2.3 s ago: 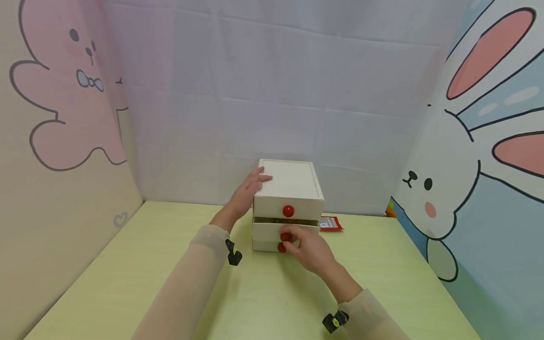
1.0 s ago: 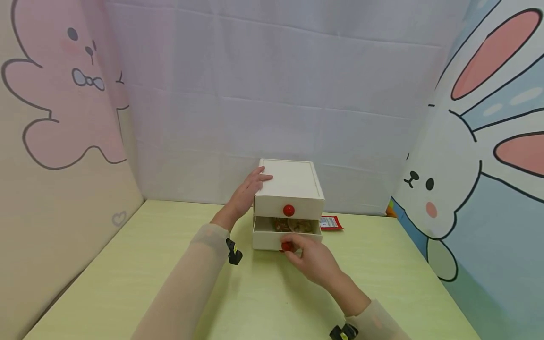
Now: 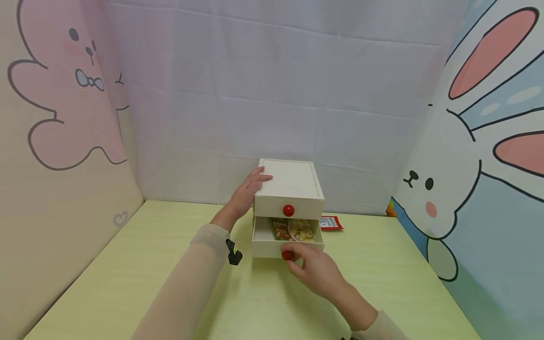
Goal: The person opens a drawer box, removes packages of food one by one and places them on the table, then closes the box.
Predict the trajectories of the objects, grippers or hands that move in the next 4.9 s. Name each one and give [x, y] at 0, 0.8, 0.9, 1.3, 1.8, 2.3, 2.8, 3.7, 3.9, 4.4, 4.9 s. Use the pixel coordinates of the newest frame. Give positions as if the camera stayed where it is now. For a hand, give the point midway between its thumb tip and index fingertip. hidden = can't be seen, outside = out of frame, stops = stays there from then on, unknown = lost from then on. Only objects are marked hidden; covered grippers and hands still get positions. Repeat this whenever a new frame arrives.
right hand: [283, 258] [284, 264] [284, 265] [285, 267] [285, 271] [285, 274] [286, 278] [285, 278] [285, 278] [285, 275] [285, 272]

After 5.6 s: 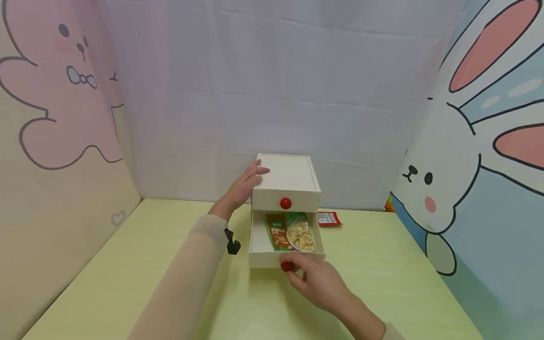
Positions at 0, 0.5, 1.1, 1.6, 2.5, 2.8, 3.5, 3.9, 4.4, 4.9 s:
green and orange food packet: [290, 232] [290, 232] [290, 232] [290, 232] [290, 232] [285, 233] [287, 231] [282, 225] [287, 225] [294, 228]
right hand: [283, 270] [282, 274] [282, 275] [290, 252] [283, 255] [285, 255] [284, 252] [288, 237] [295, 228] [307, 227]

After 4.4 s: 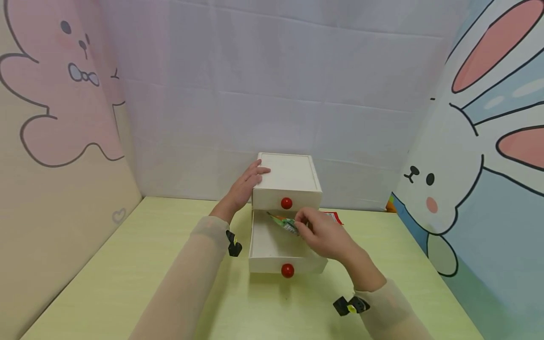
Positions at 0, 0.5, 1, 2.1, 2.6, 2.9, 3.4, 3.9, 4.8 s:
green and orange food packet: [287, 224] [295, 227] [329, 217] [372, 204] [364, 219] [359, 223] [358, 223] [357, 223] [360, 228]
right hand: [296, 228] [308, 226] [347, 215] [384, 202] [371, 218] [366, 225] [360, 236] [361, 236] [343, 219]

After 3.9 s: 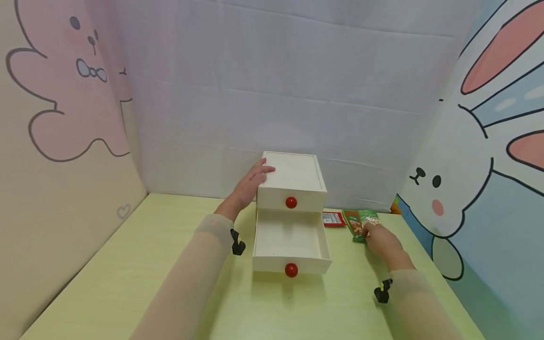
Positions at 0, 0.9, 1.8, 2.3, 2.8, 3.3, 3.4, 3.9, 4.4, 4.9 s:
middle white drawer with red knob: [291, 245] [291, 245] [291, 245] [291, 245] [290, 245] [291, 243] [291, 243] [291, 240] [290, 237] [290, 233]
right hand: [364, 237] [348, 220] [302, 254] [292, 277] [287, 275] [287, 272] [287, 271] [287, 266] [287, 260] [287, 252]

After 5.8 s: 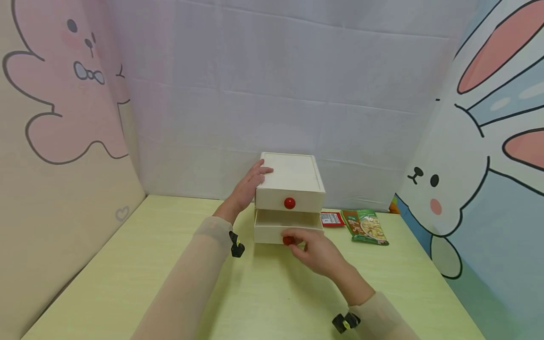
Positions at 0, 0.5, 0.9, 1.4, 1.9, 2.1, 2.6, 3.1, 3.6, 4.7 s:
right hand: [284, 243] [284, 239] [284, 237] [283, 232] [282, 228] [282, 228] [283, 226] [282, 228] [285, 246] [279, 247]

